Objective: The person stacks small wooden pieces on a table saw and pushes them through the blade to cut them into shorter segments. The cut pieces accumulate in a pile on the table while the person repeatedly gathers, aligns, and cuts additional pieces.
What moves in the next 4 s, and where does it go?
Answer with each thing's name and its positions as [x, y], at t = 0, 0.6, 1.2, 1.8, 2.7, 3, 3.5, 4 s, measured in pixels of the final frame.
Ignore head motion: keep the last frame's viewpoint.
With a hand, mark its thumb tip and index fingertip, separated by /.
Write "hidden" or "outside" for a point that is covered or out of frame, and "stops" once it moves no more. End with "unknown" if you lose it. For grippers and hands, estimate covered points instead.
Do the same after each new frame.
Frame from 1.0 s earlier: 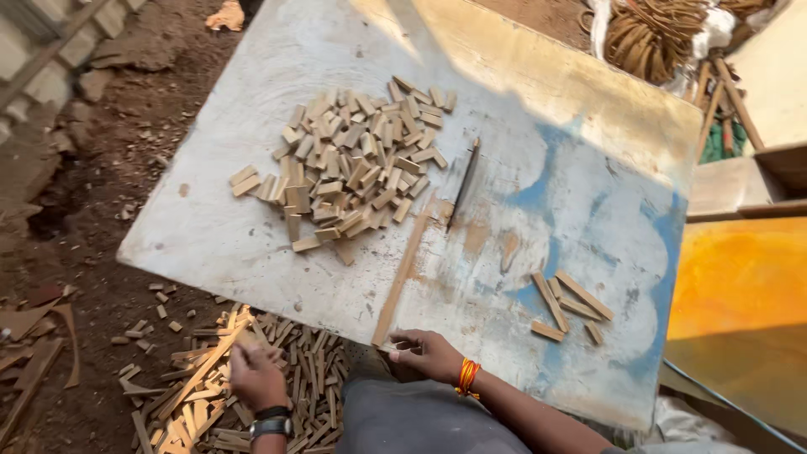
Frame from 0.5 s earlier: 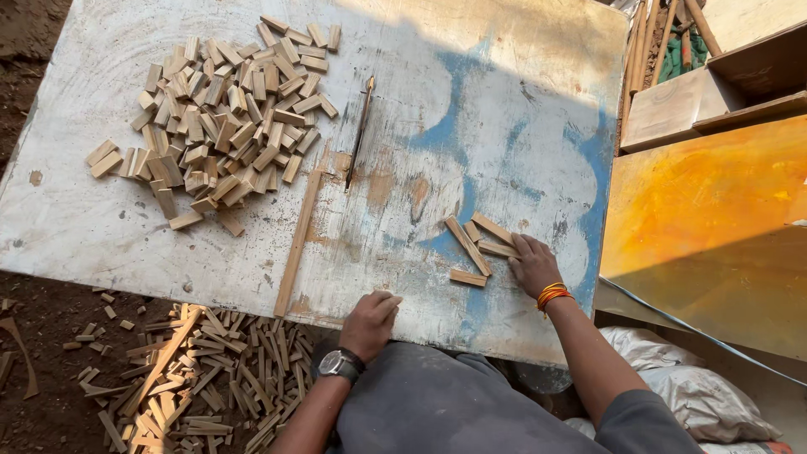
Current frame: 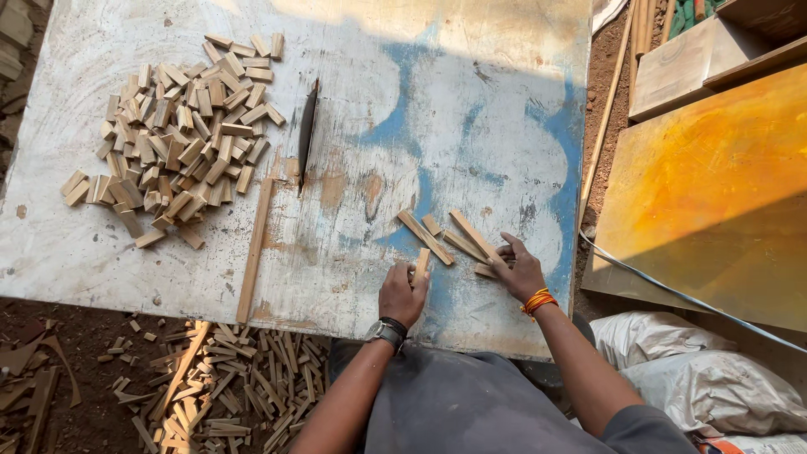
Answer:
long wooden strip: [425, 237] [425, 237] [425, 237] [425, 237] [420, 227] [464, 283] [441, 286] [410, 281]
long wooden strip: [474, 235] [474, 235] [474, 235] [474, 235] [491, 260] [462, 274] [445, 280] [419, 279]
medium wooden strip: [463, 246] [463, 246] [463, 246] [463, 246] [504, 274] [483, 282] [466, 283] [448, 285]
short wooden block: [431, 224] [437, 220] [443, 242] hidden hidden hidden hidden hidden
left hand: [428, 275]/[414, 266] [438, 234]/[424, 222] [440, 249]/[434, 241] [413, 301]/[428, 292] [447, 248]/[428, 233] [438, 289]/[448, 270] [433, 310]/[435, 280] [427, 301]/[420, 278]
right hand: [484, 255]/[498, 224] [475, 270]/[489, 227] [479, 270]/[488, 254] [432, 324]/[430, 296] [508, 266]/[485, 254] [482, 277]/[462, 274] [482, 253]/[444, 280] [445, 275]/[435, 264]

